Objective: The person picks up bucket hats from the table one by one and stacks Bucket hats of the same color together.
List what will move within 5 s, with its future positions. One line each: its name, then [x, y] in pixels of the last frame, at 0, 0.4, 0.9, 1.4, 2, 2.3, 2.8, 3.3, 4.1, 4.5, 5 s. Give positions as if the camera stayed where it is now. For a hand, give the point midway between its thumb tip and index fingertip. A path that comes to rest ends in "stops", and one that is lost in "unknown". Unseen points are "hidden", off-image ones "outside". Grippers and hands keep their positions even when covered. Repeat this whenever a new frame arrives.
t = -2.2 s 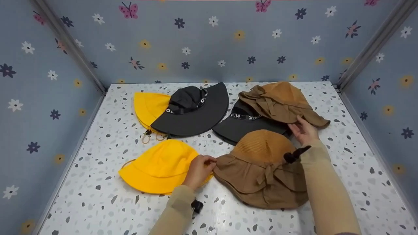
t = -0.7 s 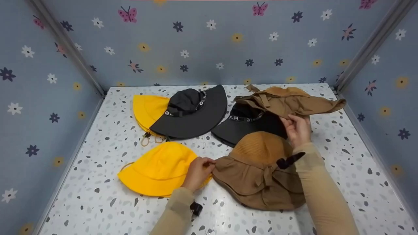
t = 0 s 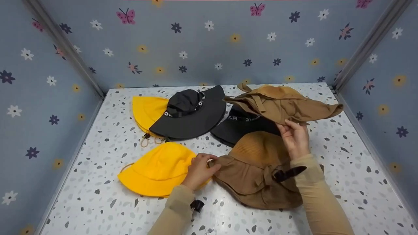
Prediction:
brown bucket hat with bow: [281, 104] [272, 112] [260, 123] [250, 130] [247, 130] [246, 130] [245, 134] [247, 134] [249, 135] [252, 139] [259, 143]
left hand: [215, 158] [219, 144] [207, 134] [205, 129] [202, 133] [200, 134] [199, 136] [200, 137] [199, 137] [197, 134] [201, 134]
right hand: [285, 112] [279, 119] [268, 133] [263, 140] [261, 141] [263, 141] [270, 138] [278, 135] [280, 140] [287, 140] [305, 138]

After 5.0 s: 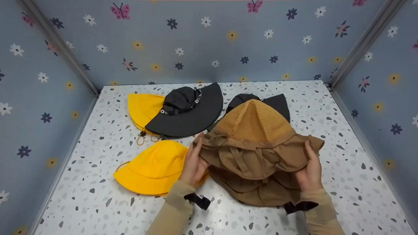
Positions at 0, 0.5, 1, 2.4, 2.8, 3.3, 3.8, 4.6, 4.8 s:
brown bucket hat with bow: [256, 141] [262, 149] [267, 156] [265, 160] [264, 161] [261, 161] stops
left hand: [198, 131] [205, 138] [214, 145] [217, 146] [224, 148] [227, 150] stops
right hand: [301, 136] [305, 145] [310, 152] [314, 157] [301, 150] [279, 150] [277, 152] stops

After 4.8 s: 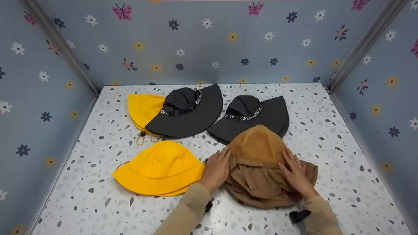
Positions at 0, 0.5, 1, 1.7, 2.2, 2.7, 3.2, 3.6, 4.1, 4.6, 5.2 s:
black bucket hat with lettered band: [249, 119] [249, 119] [249, 119] [249, 119] [249, 119] [249, 117] [248, 117] [238, 115] [235, 116] stops

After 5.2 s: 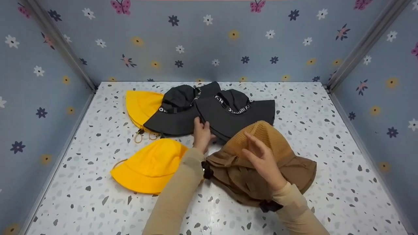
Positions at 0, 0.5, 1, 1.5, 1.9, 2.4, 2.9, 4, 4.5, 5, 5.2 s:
black bucket hat with lettered band: [234, 113] [229, 102] [217, 100] [217, 101] [223, 105] [226, 106] [229, 107] [211, 99] [213, 102] [215, 107] [215, 109]
left hand: [198, 116] [195, 110] [182, 108] [178, 110] [179, 109] [177, 110] [187, 108] [177, 105] [187, 109] [188, 117] [189, 120]
right hand: [239, 139] [226, 139] [230, 126] [246, 110] [251, 109] [250, 111] [249, 113] [243, 105] [242, 105] [244, 112] [244, 113]

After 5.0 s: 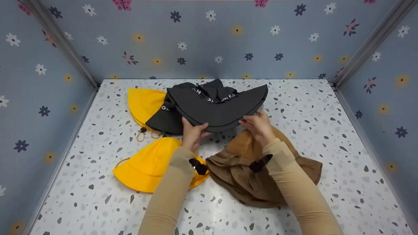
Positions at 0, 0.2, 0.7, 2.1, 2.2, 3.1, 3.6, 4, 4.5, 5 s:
black bucket hat with lettered band: [217, 106] [217, 108] [217, 114] stops
left hand: [191, 116] [191, 119] [187, 122] [174, 119] [169, 117] [140, 115] [142, 112] [144, 108] [143, 108] [140, 111]
right hand: [247, 110] [247, 112] [245, 111] [240, 109] [239, 109] [216, 135] [217, 137] stops

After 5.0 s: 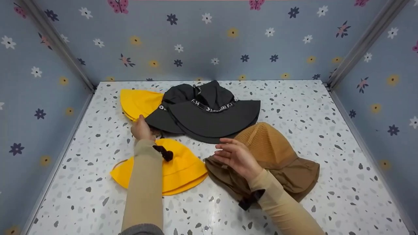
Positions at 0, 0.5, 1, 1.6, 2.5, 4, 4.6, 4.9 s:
yellow bucket hat: [141, 104] [122, 111] [107, 106] [137, 109] [166, 110] [188, 115] [191, 120] [192, 121]
left hand: [137, 112] [119, 114] [107, 113] [126, 115] [172, 123] [192, 125] [184, 121] [180, 121]
right hand: [216, 140] [214, 140] [214, 140] [213, 139] [212, 133] [217, 127] [221, 128] [224, 126]

